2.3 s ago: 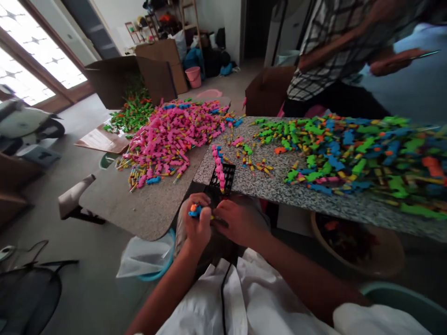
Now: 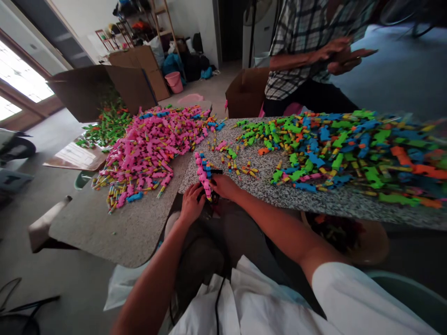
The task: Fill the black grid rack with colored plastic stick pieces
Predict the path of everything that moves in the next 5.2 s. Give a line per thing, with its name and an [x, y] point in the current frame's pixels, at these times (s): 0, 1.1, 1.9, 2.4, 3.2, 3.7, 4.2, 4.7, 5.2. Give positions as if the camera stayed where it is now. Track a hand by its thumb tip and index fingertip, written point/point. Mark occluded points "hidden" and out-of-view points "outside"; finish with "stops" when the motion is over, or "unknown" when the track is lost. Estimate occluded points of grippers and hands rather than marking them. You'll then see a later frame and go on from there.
blue plastic stick piece: [305, 187] hidden [285, 181] [227, 176] [209, 181] [209, 180] [207, 181] [206, 175] [206, 175]
left hand: [204, 195]/[205, 187] [202, 193]/[203, 187] [202, 195]/[203, 188] [202, 195]/[203, 187] [202, 195]/[203, 187] [202, 195]/[203, 187] [199, 195]/[202, 188] [209, 195]/[210, 194] [209, 195]/[210, 195]
right hand: [209, 183]/[209, 182] [285, 168]/[281, 164] [296, 186]/[294, 181] [218, 184]/[220, 185] [210, 190]/[209, 188] [209, 190]/[210, 190] [209, 191]/[210, 190] [213, 203]/[212, 198] [212, 203]/[212, 198]

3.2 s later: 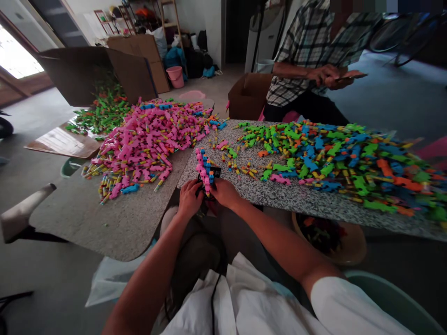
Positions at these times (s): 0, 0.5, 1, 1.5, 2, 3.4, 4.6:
left hand: [201, 191]/[203, 183] [201, 191]/[203, 183] [199, 191]/[202, 184] [210, 191]/[211, 191] [210, 192]/[210, 191] [202, 192]/[204, 186] [204, 193]/[207, 185]
right hand: [210, 186]/[209, 185] [209, 186]/[210, 187] [210, 187]/[210, 187] [213, 199]/[211, 195] [212, 199]/[211, 194] [294, 173]/[293, 172] [215, 193]/[215, 193]

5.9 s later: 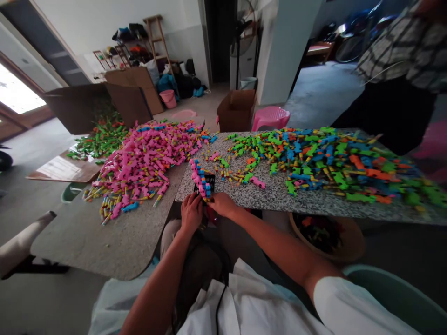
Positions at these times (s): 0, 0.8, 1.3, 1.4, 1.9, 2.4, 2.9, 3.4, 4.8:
blue plastic stick piece: [208, 191] [198, 196] stops
green plastic stick piece: hidden hidden [232, 161] [222, 173] [197, 206] [177, 224] [189, 218] [194, 226] [215, 171]
small yellow cap: hidden hidden hidden hidden hidden hidden [206, 208] [210, 217] [220, 182]
left hand: [201, 202]/[202, 196] [194, 204]/[197, 198] [186, 206]/[188, 196] [203, 207]/[204, 192] [203, 211]/[205, 202] [192, 225]/[194, 218] [204, 218]/[204, 209] [211, 226]/[207, 208] [185, 208]/[184, 203]
right hand: [208, 202]/[208, 200] [223, 163]/[227, 162] [229, 167]/[230, 164] [224, 175]/[225, 172] [216, 172]/[217, 177] [217, 165]/[218, 165] [209, 207]/[207, 203] [212, 216]/[212, 214] [217, 185]/[219, 188]

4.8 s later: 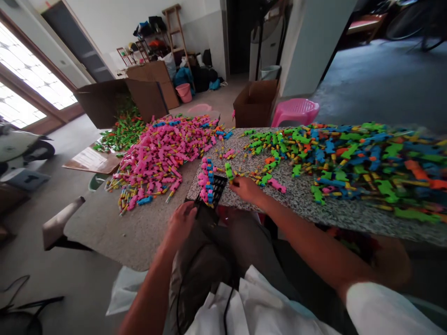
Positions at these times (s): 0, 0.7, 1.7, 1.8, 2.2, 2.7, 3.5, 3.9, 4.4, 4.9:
green plastic stick piece: [229, 172] [214, 165] stops
green plastic stick piece: hidden hidden hidden [270, 163] [260, 155] [225, 172] [218, 170] [214, 169] stops
green plastic stick piece: hidden hidden hidden hidden hidden [276, 183] [276, 183] [276, 183] [247, 168] [220, 179]
left hand: [195, 209]/[195, 203] [205, 203]/[207, 197] stops
right hand: [230, 186]/[232, 190] [213, 175]/[216, 176] [267, 170]/[271, 169] [269, 170]/[272, 169] [254, 165]/[254, 172] [218, 182]/[217, 184] unknown

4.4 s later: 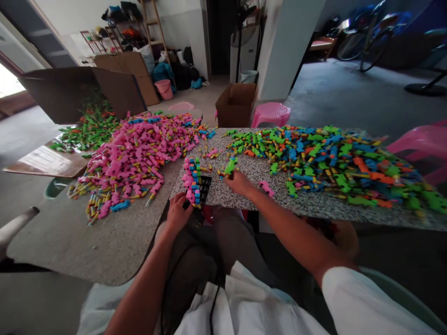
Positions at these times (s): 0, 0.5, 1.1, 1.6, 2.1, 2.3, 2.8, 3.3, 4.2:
green plastic stick piece: [230, 167] [205, 178] [200, 177] stops
green plastic stick piece: hidden hidden hidden hidden hidden hidden [246, 161] [242, 162] [212, 182]
right hand: [227, 178]/[227, 179] [202, 189]/[202, 191] [200, 189]/[200, 189] [198, 191]/[198, 188] unknown

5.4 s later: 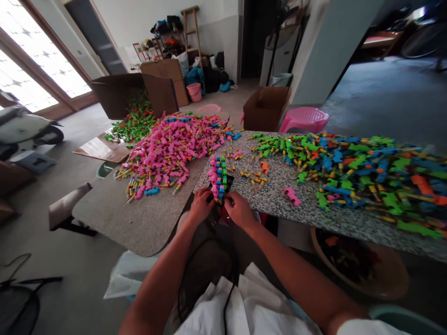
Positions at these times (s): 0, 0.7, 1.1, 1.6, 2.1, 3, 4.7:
green plastic stick piece: hidden hidden hidden hidden hidden [279, 163] [263, 173]
blue plastic stick piece: hidden hidden hidden hidden [283, 157] [269, 162] [277, 161]
right hand: [225, 198]/[223, 196] [216, 200]/[215, 201] [258, 177]/[259, 169] [290, 160]/[290, 158] [282, 161]/[285, 158] [282, 174]/[286, 172] [276, 170]/[278, 175]

